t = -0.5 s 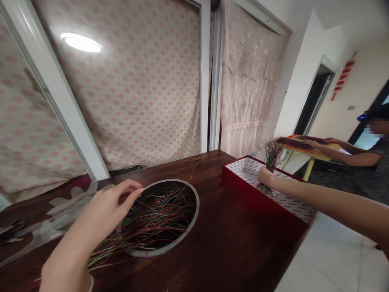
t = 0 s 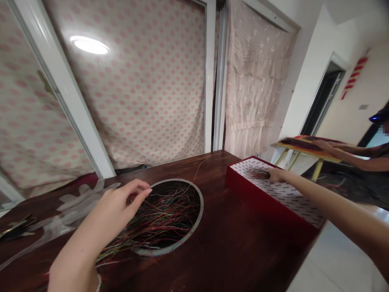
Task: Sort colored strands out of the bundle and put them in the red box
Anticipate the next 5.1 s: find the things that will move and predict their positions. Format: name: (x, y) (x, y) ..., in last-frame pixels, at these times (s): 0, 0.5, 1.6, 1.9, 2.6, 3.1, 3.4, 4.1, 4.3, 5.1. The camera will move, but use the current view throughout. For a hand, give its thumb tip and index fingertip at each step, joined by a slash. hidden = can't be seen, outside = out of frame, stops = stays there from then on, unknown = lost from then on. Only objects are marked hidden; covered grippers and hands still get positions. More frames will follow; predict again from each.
thin green strand: hidden hidden hidden hidden hidden (157, 173) (153, 174) (208, 159) (215, 142) (181, 155)
left hand: (151, 190)/(150, 191) (154, 193)/(153, 193) (155, 198)/(152, 197) (159, 203)/(160, 200) (165, 202)/(164, 202) (153, 181)/(156, 183) (151, 182)/(151, 174) (209, 168)/(212, 166) (207, 163)/(208, 164) (187, 160)/(184, 163)

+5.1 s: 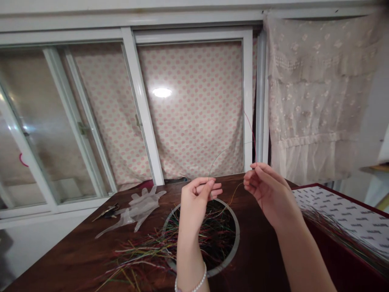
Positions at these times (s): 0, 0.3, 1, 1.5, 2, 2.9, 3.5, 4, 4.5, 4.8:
thin red strand: (251, 136) (264, 125) (263, 118) hidden hidden hidden (234, 194) (230, 195) hidden hidden
thin green strand: (213, 173) (211, 170) (203, 147) (178, 162) (187, 241) (221, 216) (235, 208) (236, 209) (215, 218) (213, 215)
left hand: (218, 179)/(216, 181) (218, 179)/(216, 181) (206, 158)/(204, 155) (173, 179)/(174, 177) (161, 269)/(171, 261) (191, 262)/(195, 251) (183, 246)/(185, 247) outside (148, 246)/(160, 235) (215, 221)/(223, 220)
right hand: (255, 169)/(252, 168) (266, 166)/(263, 166) (278, 169)/(273, 159) (247, 188)/(238, 185) (212, 226)/(207, 238) (249, 201)/(241, 206) (258, 206)/(252, 212) (257, 206)/(255, 210) (231, 212)/(228, 217) (218, 210)/(212, 221)

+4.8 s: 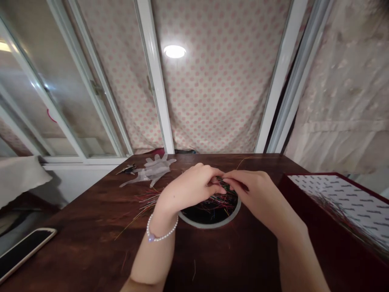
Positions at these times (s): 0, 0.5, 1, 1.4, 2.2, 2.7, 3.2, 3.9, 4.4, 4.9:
thin green strand: (224, 183) (225, 172) (220, 172) (232, 171) (238, 163) (241, 160) (240, 156) (236, 165) stops
left hand: (226, 189)/(233, 189) (214, 166)/(225, 171) (213, 164)/(221, 172) (228, 175)/(236, 167) (223, 166)/(234, 167) (221, 163)/(231, 161) (217, 160)/(226, 158) (233, 167)/(238, 169) (230, 168)/(235, 174) (231, 168)/(235, 172)
right hand: (230, 180)/(222, 188) (238, 171)/(238, 168) (241, 173)/(236, 157) (240, 172)/(236, 176) (258, 166)/(251, 164) (264, 164)/(258, 163) (265, 161)/(257, 160) (246, 167)/(237, 167) stops

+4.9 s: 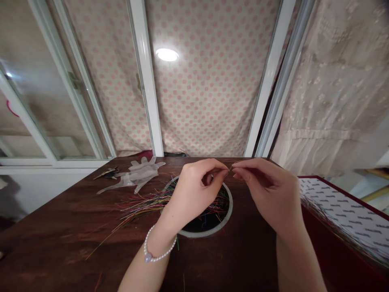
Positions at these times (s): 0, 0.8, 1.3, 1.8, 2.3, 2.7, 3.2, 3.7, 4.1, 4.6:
thin green strand: (230, 170) (231, 172) (230, 172) (226, 171) (218, 174) (218, 173) (222, 175) (230, 188) (232, 190) (228, 178)
left hand: (225, 172)/(230, 175) (227, 175)/(230, 180) (226, 175)/(228, 180) (224, 171)/(223, 177) (216, 174)/(216, 180) (212, 175)/(215, 180) (217, 174)/(221, 179) (221, 183)/(227, 190) (223, 184)/(228, 194) (223, 176)/(225, 182)
right hand: (240, 170)/(233, 169) (238, 172)/(235, 169) (236, 170)/(234, 163) (237, 173)/(228, 173) (233, 177)/(219, 178) (231, 176)/(220, 177) (236, 176)/(226, 178) (233, 189)/(231, 188) (237, 192)/(235, 193) (232, 182)/(229, 179)

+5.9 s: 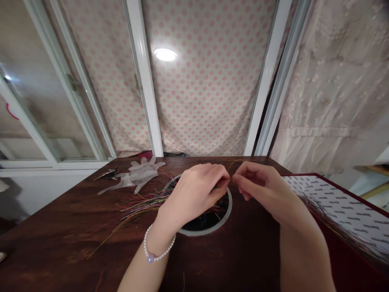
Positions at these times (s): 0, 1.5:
thin green strand: (232, 178) (210, 164)
left hand: (224, 182)/(227, 184) (210, 155)/(211, 157)
right hand: (232, 177)/(236, 185) (215, 172)/(210, 184)

